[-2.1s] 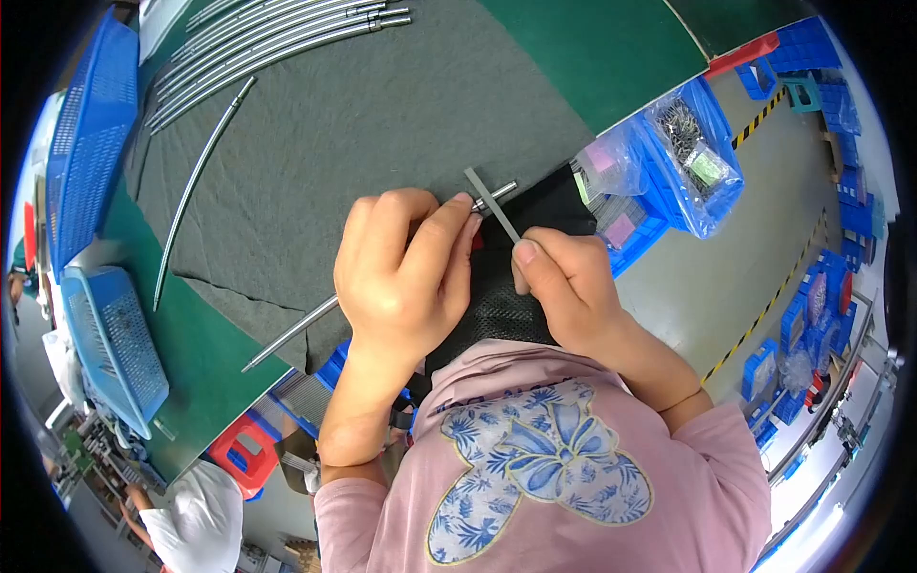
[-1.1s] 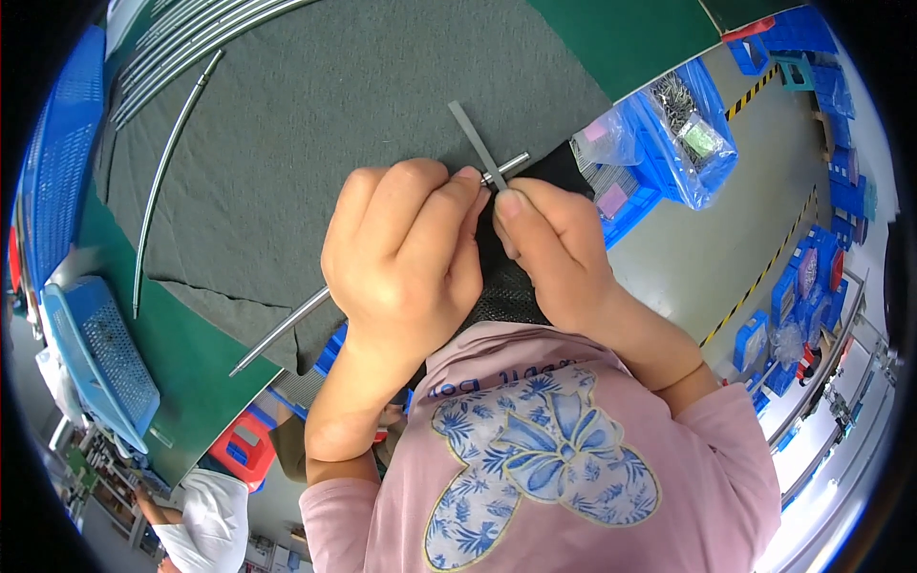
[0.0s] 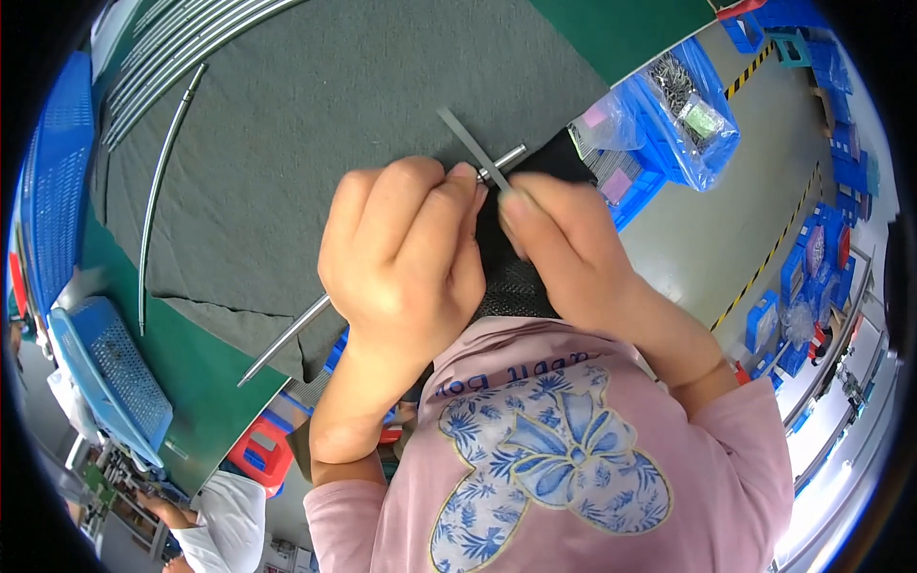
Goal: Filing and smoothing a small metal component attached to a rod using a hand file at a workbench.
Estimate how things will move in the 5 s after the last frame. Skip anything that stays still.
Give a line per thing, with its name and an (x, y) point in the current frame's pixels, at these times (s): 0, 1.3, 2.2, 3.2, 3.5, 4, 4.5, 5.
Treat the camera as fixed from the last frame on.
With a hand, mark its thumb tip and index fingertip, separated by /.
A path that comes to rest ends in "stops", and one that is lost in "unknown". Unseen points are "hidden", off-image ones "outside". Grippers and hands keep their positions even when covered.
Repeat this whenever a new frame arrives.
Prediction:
steel rod with end fittings: (322, 302) (325, 300) (323, 304) (315, 309) (319, 302) (314, 311) (247, 424) (343, 277)
flat gray hand file: (479, 152) (503, 186) (492, 173) (653, 151) (561, 155) (652, 136) (397, 217) (539, 113)
dark gray cloth: (322, 132) (322, 132) (322, 132) (327, 125) (329, 121) (333, 114) (321, 134) (321, 134)
left hand: (461, 196)/(462, 175) (457, 193)/(460, 173) (458, 188)/(458, 180) (449, 185)/(444, 180) (455, 179)/(452, 178) (437, 187)/(436, 185) unknown
right hand: (504, 203)/(510, 229) (504, 221)/(513, 246) (507, 214)/(514, 238) (562, 155)/(569, 155) (501, 125)/(535, 150) (570, 134)/(591, 131) (405, 279)/(399, 322) (516, 163)/(516, 222)

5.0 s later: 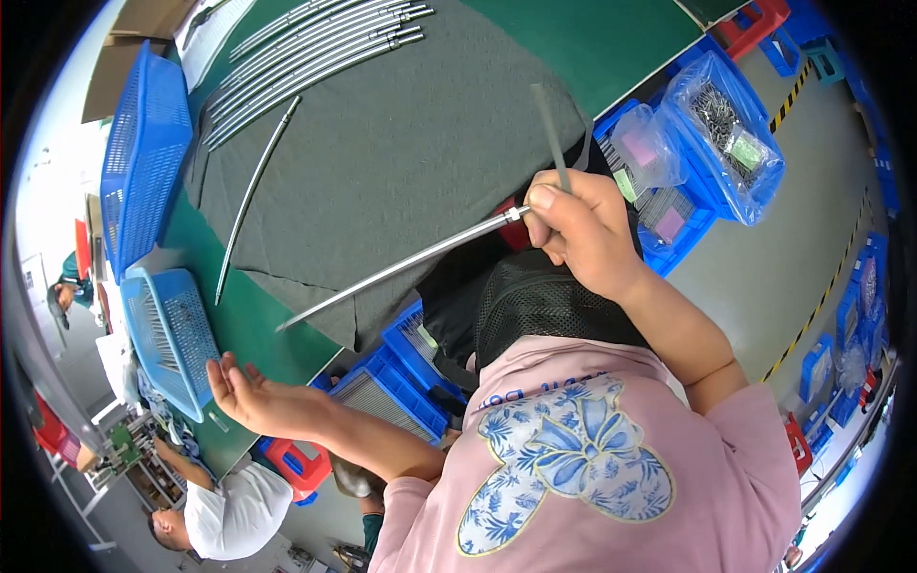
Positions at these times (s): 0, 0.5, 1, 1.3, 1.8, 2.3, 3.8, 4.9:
steel rod with end fittings: (398, 266) (371, 292) (384, 300) (387, 297) stops
flat gray hand file: (555, 143) (551, 146) (522, 199) (507, 180) (522, 192) (531, 201) (543, 209) (514, 171)
left hand: (228, 364)/(213, 346) (490, 219)/(493, 199) (490, 213)/(489, 197) (490, 210)/(489, 198) (491, 206)/(491, 200) (493, 207)/(493, 199) (496, 217)/(495, 198) (498, 223)/(496, 199)
right hand: (537, 183)/(541, 235) (563, 183)/(562, 242) (546, 232)/(552, 266) (533, 221)/(540, 242) (531, 224)/(540, 242) (536, 230)/(544, 248) (543, 238)/(547, 246) (538, 226)/(553, 243)

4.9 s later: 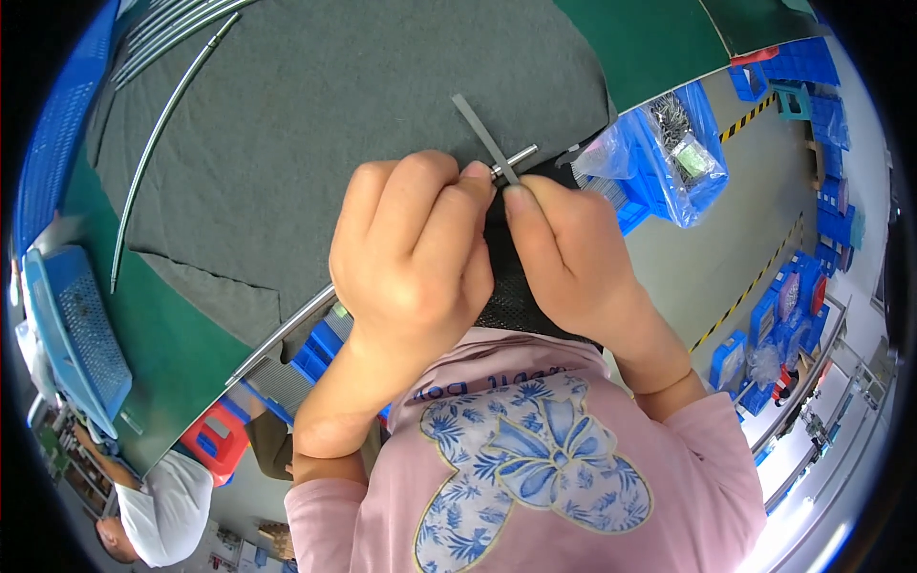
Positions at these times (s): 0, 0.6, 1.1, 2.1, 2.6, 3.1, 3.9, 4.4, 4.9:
steel rod with end fittings: (327, 294) (323, 292) (321, 294) (325, 291) (318, 298) (314, 299) (310, 301) (311, 307) (315, 298)
flat gray hand file: (489, 143) (488, 146) (496, 164) (491, 154) (571, 199) (575, 158) (549, 145) (545, 150) (503, 181)
left hand: (464, 205)/(473, 176) (461, 195)/(469, 174) (458, 197)/(471, 172) (455, 195)/(468, 177) (457, 186)/(465, 185) (451, 186)/(454, 181) (445, 189)/(451, 177) (449, 196)/(457, 183) (462, 195)/(470, 178)
right hand: (510, 214)/(520, 234) (502, 204)/(505, 219) (497, 209)/(500, 218) (506, 219)/(512, 231) (560, 234)/(553, 235) (501, 173)/(519, 168) (565, 199)/(563, 169) (572, 235)/(558, 172) (542, 253)/(518, 195)

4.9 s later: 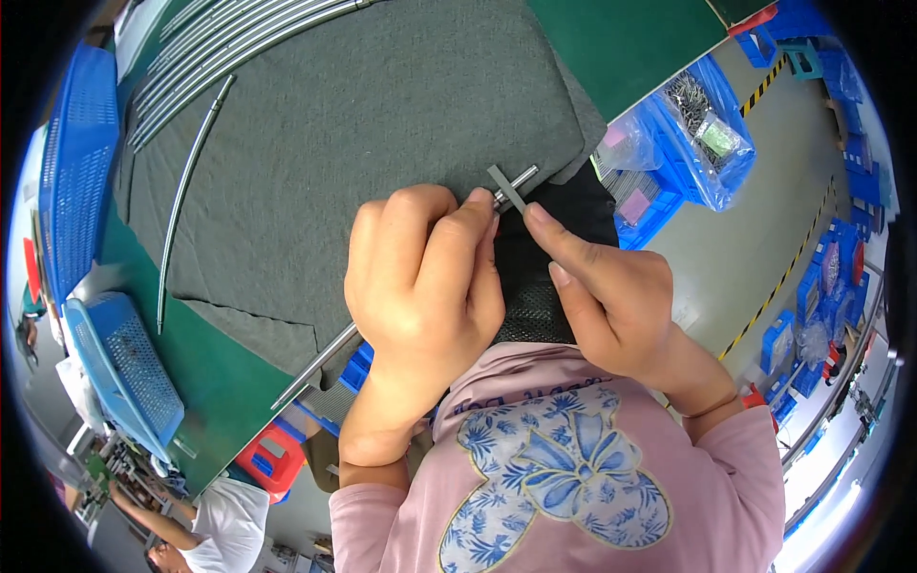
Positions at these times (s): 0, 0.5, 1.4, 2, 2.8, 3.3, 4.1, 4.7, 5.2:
flat gray hand file: (517, 201) (503, 187) (512, 202) (525, 209) (521, 217) (546, 236) (525, 224) (510, 203) (504, 193)
left hand: (478, 220)/(482, 205) (476, 223)/(479, 204) (474, 241)/(481, 199) (475, 231)/(487, 200) (472, 227)/(485, 204) (469, 224)/(479, 210) (469, 218)/(472, 209) (465, 235)/(477, 200) (470, 235)/(474, 197)
right hand: (566, 267)/(532, 214) (562, 262)/(523, 208) (566, 276)/(530, 220) (574, 276)/(539, 220) (577, 285)/(541, 227) (589, 303)/(565, 250) (568, 286)/(545, 233) (543, 265)/(516, 202) (540, 253)/(513, 200)

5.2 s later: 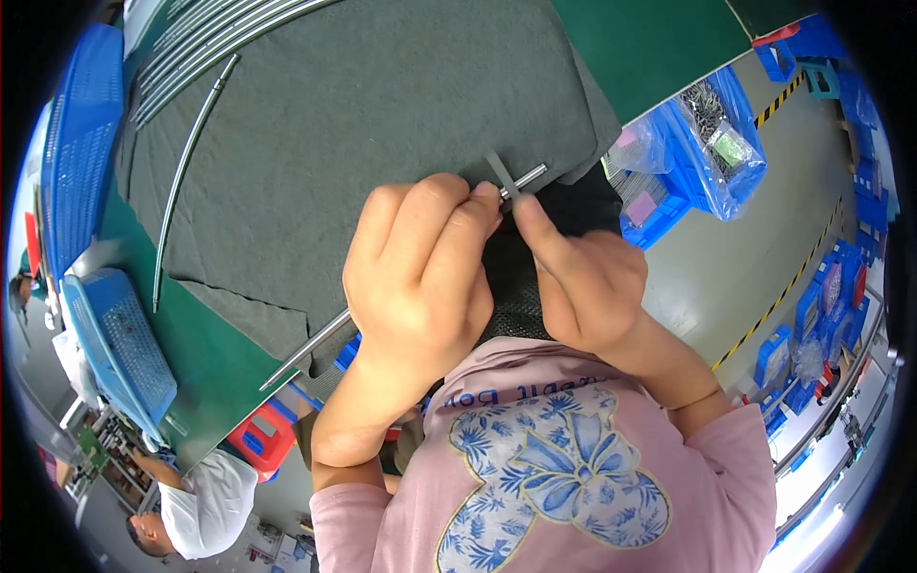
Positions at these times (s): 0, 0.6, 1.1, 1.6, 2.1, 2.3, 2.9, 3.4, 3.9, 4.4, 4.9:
steel rod with end fittings: (342, 317) (343, 316) (338, 320) (338, 321) (340, 318) (340, 320) (340, 318) (341, 315) (346, 308) (345, 316) (328, 298)
flat gray hand file: (512, 188) (522, 199) (559, 194) (518, 207) (509, 183) (507, 175) (610, 216) (522, 157) (586, 126) (664, 139) (556, 139)
left hand: (474, 229)/(480, 190) (473, 230)/(484, 192) (469, 216)/(480, 194) (469, 225)/(480, 195) (476, 229)/(482, 189) (476, 230)/(483, 191) (478, 228)/(485, 194) (476, 219)/(484, 194) (480, 210)/(485, 189) (481, 228)/(492, 192) (464, 188)/(463, 172)
right hand: (545, 251)/(520, 196) (554, 253)/(540, 205) (566, 253)/(567, 200) (549, 265)/(531, 217) (545, 255)/(526, 200) (544, 245)/(526, 191) (577, 235)/(591, 175) (508, 202)/(519, 173) (519, 181)/(547, 169) (621, 160)/(624, 163) (567, 196)/(568, 229)

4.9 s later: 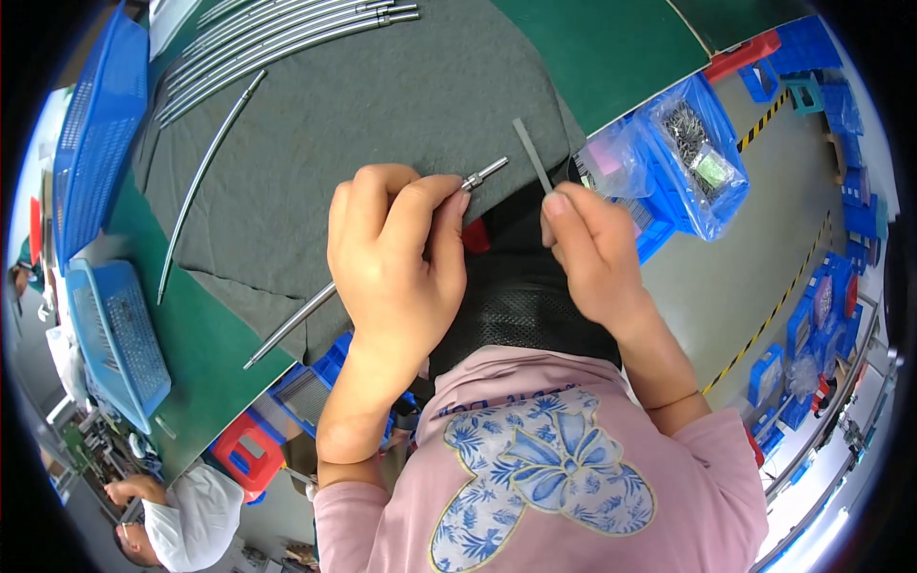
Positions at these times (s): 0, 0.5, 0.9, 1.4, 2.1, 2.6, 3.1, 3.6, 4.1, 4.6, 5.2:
flat gray hand file: (534, 158) (497, 195) (490, 183) (507, 210) (504, 211) (513, 215) (492, 191) (494, 192) (499, 198) (504, 213) (481, 172)
left hand: (452, 199)/(451, 183) (459, 201)/(458, 188) (464, 208)/(463, 192) (461, 209)/(460, 195) (458, 208)/(458, 193) (461, 226)/(466, 200) (456, 235)/(467, 198) unknown
right hand: (544, 207)/(547, 239) (511, 232)/(519, 259) (513, 231)/(517, 258) (518, 243)/(526, 268) (512, 249)/(525, 273) (529, 258)/(535, 287) (505, 239)/(513, 260) (502, 239)/(508, 263) (503, 242)/(508, 260) (498, 253)/(505, 266) (501, 229)/(508, 256)

